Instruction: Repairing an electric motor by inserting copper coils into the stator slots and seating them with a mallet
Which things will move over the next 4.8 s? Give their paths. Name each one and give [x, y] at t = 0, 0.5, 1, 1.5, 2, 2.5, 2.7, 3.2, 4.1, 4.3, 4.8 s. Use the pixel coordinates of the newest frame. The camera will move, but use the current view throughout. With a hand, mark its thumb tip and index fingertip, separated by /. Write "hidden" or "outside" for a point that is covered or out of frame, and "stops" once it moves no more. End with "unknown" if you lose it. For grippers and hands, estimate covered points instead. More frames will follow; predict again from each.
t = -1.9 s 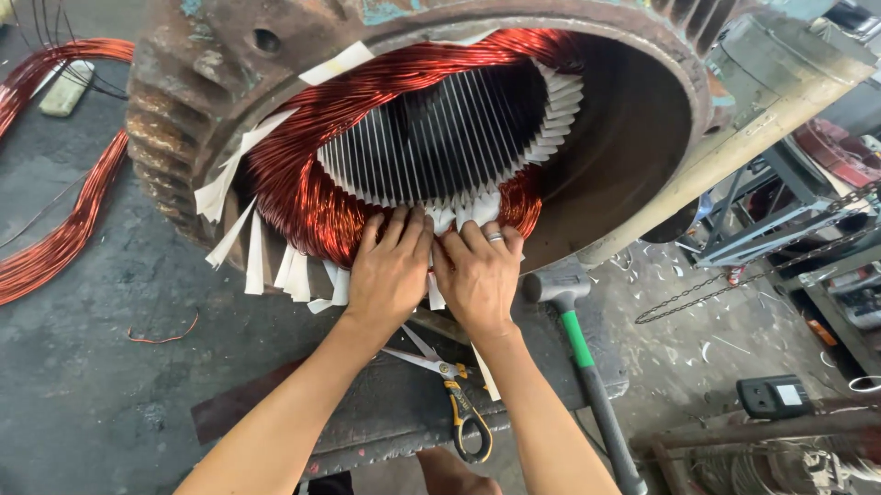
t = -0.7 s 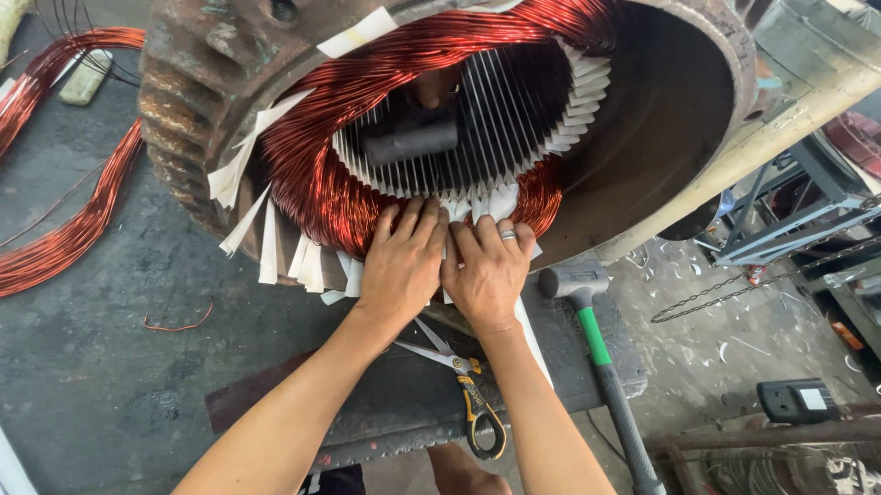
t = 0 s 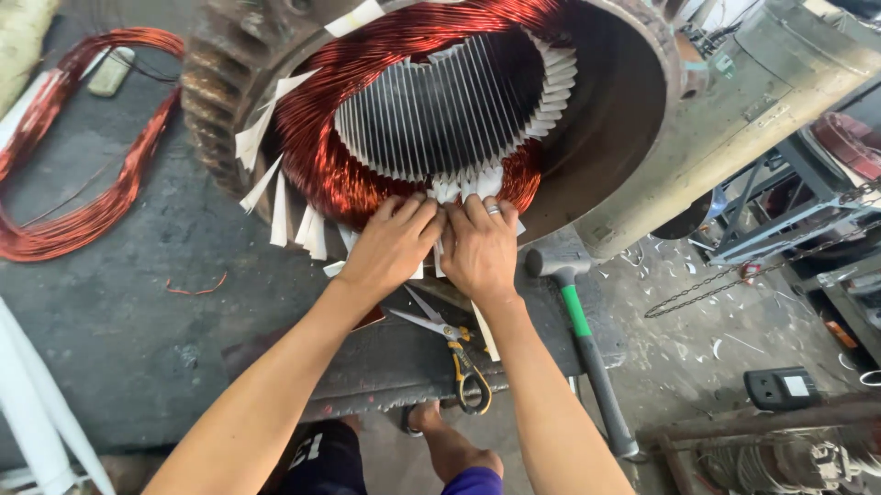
folded white insulation paper strip: hidden hidden [362, 275] [378, 325] [345, 304] stops
left hand: [428, 229]/[438, 219] [355, 302]/[363, 295] [353, 332]/[370, 325] [388, 306]/[397, 304] [458, 249]/[457, 208] [446, 229]/[456, 213] [446, 227]/[456, 207] [449, 236]/[456, 205] [442, 235]/[453, 198] stops
right hand: [444, 218]/[447, 209] [446, 225]/[452, 213] [458, 234]/[476, 222] [450, 227]/[467, 222] [457, 224]/[472, 221] [461, 227]/[468, 224] [459, 223]/[467, 223] [454, 216]/[467, 221] [454, 202]/[463, 218] stops

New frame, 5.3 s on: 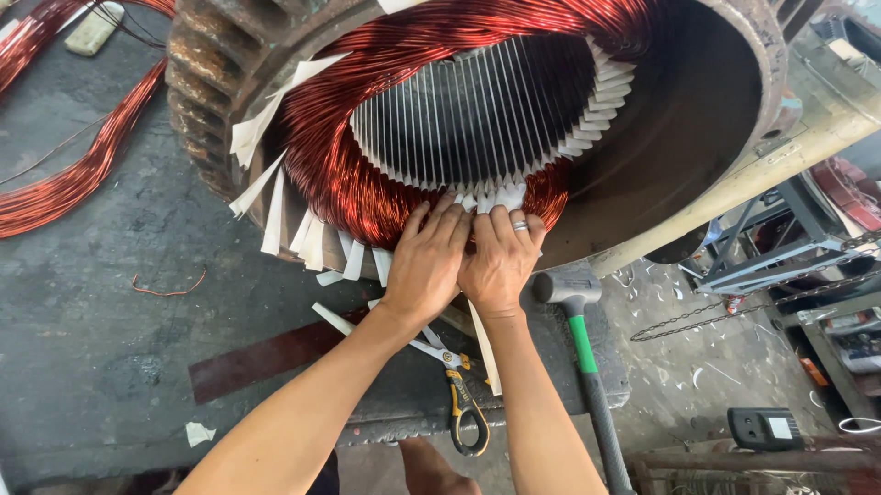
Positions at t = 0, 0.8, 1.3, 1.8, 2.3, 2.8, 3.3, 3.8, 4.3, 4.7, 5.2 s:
left hand: [451, 246]/[468, 214] [455, 242]/[470, 221] [459, 247]/[469, 219] [511, 258]/[494, 233] [517, 244]/[491, 242] [520, 251]/[494, 238] [516, 242]/[497, 236] [532, 244]/[498, 232] [529, 245]/[494, 232] [537, 243]/[507, 230] [569, 272]/[550, 206]
right hand: [472, 221]/[477, 237] [468, 227]/[479, 244] [465, 225]/[477, 243] [533, 257]/[540, 225] [522, 259]/[540, 224] [538, 254]/[546, 220] [537, 242]/[546, 227] [540, 231]/[547, 214] [534, 233]/[554, 213] [535, 254]/[548, 250] [593, 357]/[607, 369]

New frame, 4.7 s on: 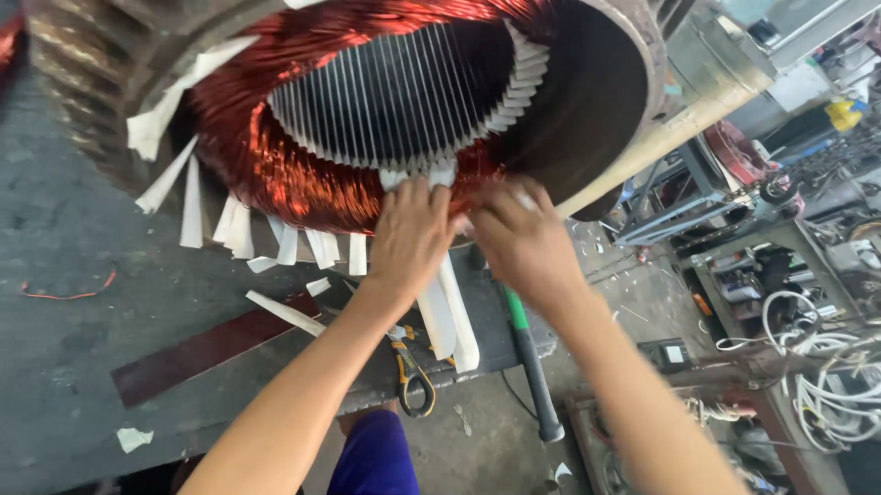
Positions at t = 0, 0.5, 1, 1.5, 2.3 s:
rubber mallet with green and black handle: [520, 327] [527, 314] [408, 319] [467, 307] [485, 302]
left hand: [465, 215]/[437, 202] [496, 240]/[475, 178] [477, 238]/[469, 179] [477, 243]/[471, 186] [467, 241]/[473, 191]
right hand: [462, 226]/[474, 222] [519, 314]/[531, 323] [446, 351]/[424, 336] [492, 343]/[465, 320] [516, 313]/[472, 301]

